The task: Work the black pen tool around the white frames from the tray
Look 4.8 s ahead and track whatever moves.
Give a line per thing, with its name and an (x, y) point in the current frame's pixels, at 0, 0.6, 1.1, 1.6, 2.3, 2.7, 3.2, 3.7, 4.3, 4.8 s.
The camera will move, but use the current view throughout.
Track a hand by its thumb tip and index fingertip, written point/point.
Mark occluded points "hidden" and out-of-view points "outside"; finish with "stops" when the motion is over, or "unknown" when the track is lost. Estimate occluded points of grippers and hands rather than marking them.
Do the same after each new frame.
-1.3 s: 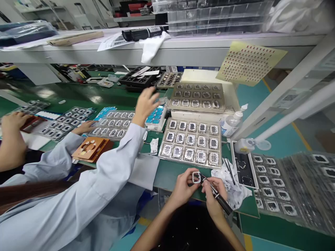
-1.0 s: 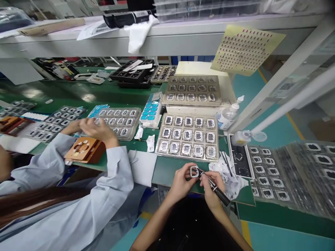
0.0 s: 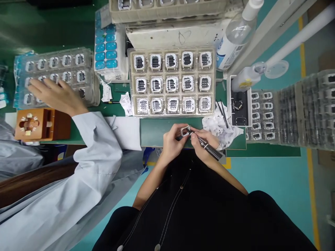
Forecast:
left hand: (190, 134)/(187, 127) (189, 134)/(186, 127) (188, 134)/(186, 127) (190, 133)/(186, 127) (189, 134)/(186, 127) (189, 134)/(185, 128) (189, 134)/(186, 127) (195, 140)/(184, 127) (191, 135)/(187, 126) (190, 135)/(187, 127)

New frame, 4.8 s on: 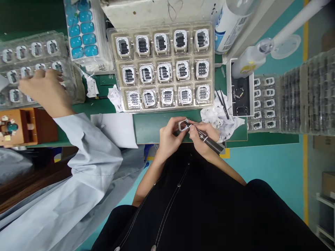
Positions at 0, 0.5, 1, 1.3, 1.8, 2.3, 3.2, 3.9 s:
black marker pen: (208, 141) (209, 141) (209, 142) (209, 141) (215, 151) (220, 161) (222, 164) (227, 169)
white square frame: (183, 125) (184, 125) (184, 127) (185, 127) (184, 130) (184, 136) (187, 138) (191, 133)
left hand: (188, 128)/(185, 120) (189, 128)/(186, 120) (189, 129)/(187, 121) (190, 130)/(185, 121) (196, 140)/(183, 122) (197, 147)/(187, 128) (199, 145)/(188, 128) (202, 145)/(191, 126)
right hand: (190, 127)/(191, 130) (190, 127)/(192, 130) (191, 127)/(192, 131) (190, 127)/(192, 132) (195, 136)/(198, 138) (198, 144)/(200, 147) (197, 146)/(202, 148) (199, 152)/(205, 152)

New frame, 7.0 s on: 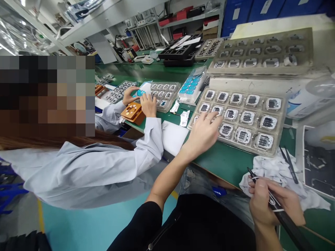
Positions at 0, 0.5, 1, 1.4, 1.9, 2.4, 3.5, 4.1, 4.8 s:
black marker pen: hidden hidden (284, 216) (259, 199) (258, 197) (257, 195) (248, 197) (254, 195) (260, 198)
white square frame: hidden (219, 152) (226, 163) stops
left hand: (214, 126)/(223, 121) (229, 162)/(226, 144) (238, 178)/(220, 158) (232, 174)/(221, 159) (228, 171)/(222, 159) (226, 170)/(221, 160) (227, 168)/(223, 160) (228, 170)/(223, 161) (237, 180)/(218, 159)

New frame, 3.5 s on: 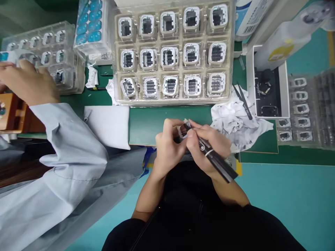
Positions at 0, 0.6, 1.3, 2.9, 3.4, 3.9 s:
black marker pen: (214, 157) (219, 154) (225, 154) (227, 154) (225, 163) (232, 163)
white square frame: (184, 130) (184, 131) (184, 132) (187, 132) (185, 130) (165, 115)
left hand: (191, 132)/(183, 125) (192, 133)/(183, 126) (202, 141)/(178, 126) (205, 140)/(182, 127) (200, 139)/(183, 126) (180, 122)/(164, 103)
right hand: (188, 131)/(188, 137) (191, 130)/(192, 137) (196, 133)/(197, 139) (199, 133)/(201, 137) (196, 141)/(199, 143) (210, 141)/(210, 143)

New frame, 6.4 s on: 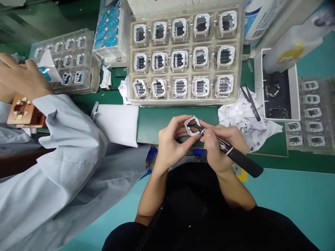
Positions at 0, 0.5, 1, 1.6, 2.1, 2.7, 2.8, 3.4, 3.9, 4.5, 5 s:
black marker pen: (233, 154) (240, 160) (242, 160) (230, 154) (227, 149) (226, 150) (221, 156) (220, 154) (221, 152) (222, 151) (224, 152)
left hand: (203, 135)/(192, 119) (204, 135)/(190, 127) (204, 141)/(196, 115) (196, 136)/(192, 122) (195, 134)/(192, 122) (195, 134)/(193, 124) (194, 134)/(193, 123) (195, 136)/(191, 124) (195, 136)/(191, 124) (198, 137)/(191, 124) (199, 139)/(191, 124)
right hand: (205, 130)/(204, 135) (216, 136)/(213, 144) (221, 135)/(216, 144) (202, 131)/(204, 137) (199, 129)/(201, 134) (199, 130)/(201, 136) (196, 131)/(197, 138) (194, 132)/(193, 139) (195, 130)/(195, 139) (197, 131)/(198, 138) (198, 132)/(199, 140)

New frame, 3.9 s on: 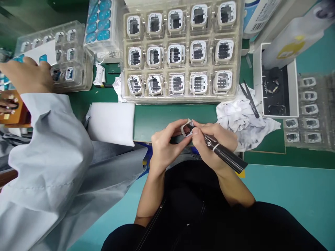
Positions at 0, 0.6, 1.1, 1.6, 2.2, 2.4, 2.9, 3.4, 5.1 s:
black marker pen: (220, 150) (220, 149) (223, 150) (228, 149) (226, 152) (227, 153) (228, 154) (217, 154) (191, 139)
left hand: (193, 135)/(189, 122) (196, 135)/(189, 122) (197, 137)/(189, 122) (201, 140)/(189, 121) (199, 138)/(189, 121) (198, 140)/(188, 121) (196, 138)/(187, 120) (193, 137)/(184, 120) unknown
right hand: (193, 128)/(193, 137) (195, 129)/(196, 136) (196, 129)/(197, 138) (198, 129)/(201, 136) (197, 130)/(199, 138) (195, 131)/(198, 138) (194, 132)/(197, 137) (193, 135)/(198, 137) (180, 126)/(189, 131)

